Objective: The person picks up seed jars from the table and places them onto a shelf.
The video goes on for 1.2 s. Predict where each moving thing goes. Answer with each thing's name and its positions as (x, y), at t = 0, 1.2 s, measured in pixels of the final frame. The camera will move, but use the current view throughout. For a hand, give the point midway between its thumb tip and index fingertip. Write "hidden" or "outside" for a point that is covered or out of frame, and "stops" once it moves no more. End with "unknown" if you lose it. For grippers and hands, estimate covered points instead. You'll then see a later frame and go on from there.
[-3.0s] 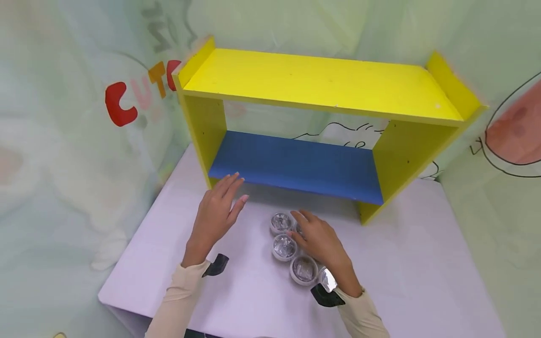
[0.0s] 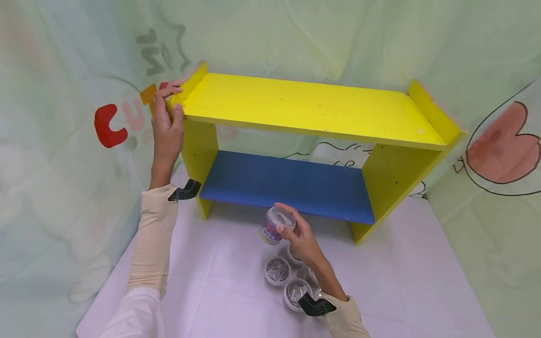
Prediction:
clear seed jar with purple label: (277, 225) (277, 187)
right hand: (290, 215) (288, 181)

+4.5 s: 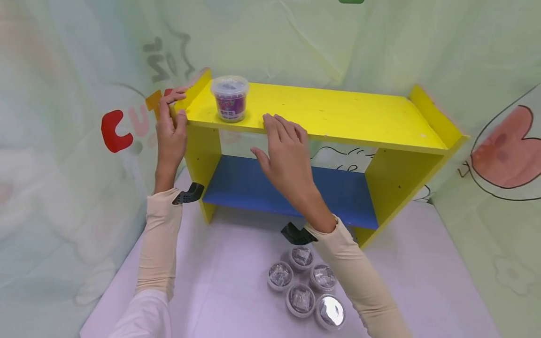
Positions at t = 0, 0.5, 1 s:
right hand: (271, 133) (296, 159) (299, 210)

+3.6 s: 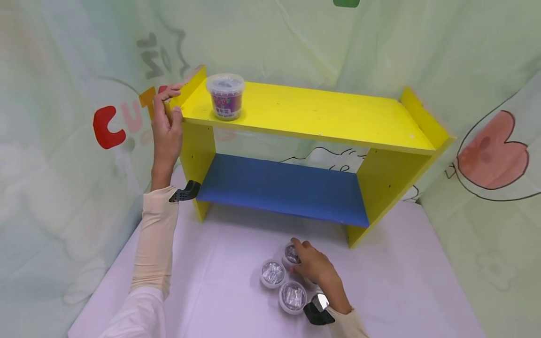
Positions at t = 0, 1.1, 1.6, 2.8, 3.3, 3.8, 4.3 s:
clear seed jar with purple label: (292, 255) (292, 256) (293, 256) (290, 244) (293, 230) (295, 223) (303, 198)
right hand: (304, 254) (303, 255) (303, 255) (301, 241) (305, 223) (310, 213) (315, 191)

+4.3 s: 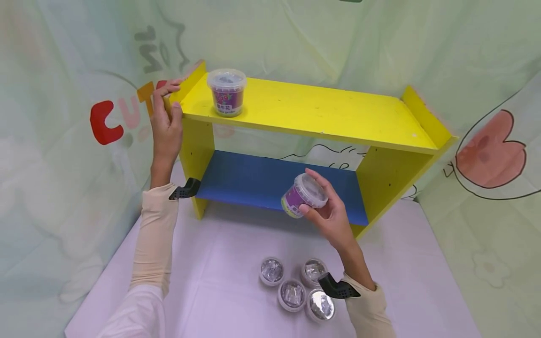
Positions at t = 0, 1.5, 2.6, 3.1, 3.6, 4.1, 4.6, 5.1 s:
clear seed jar with purple label: (304, 196) (317, 109) (310, 103) stops
right hand: (317, 190) (334, 108) (325, 111) (330, 132) (331, 149) (302, 214) (292, 249) (286, 268)

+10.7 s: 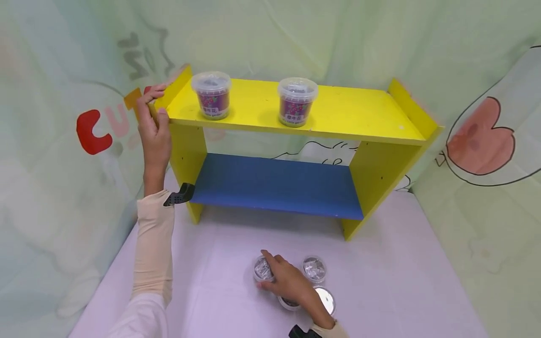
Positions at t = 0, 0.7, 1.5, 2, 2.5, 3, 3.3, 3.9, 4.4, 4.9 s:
clear seed jar with purple label: (265, 270) (265, 269) (264, 259) (270, 244) (283, 228) (333, 183) (382, 133) (397, 114) (396, 112) (395, 108)
right hand: (273, 267) (273, 265) (273, 256) (279, 236) (294, 219) (345, 175) (398, 126) (415, 106) (410, 116) (406, 114)

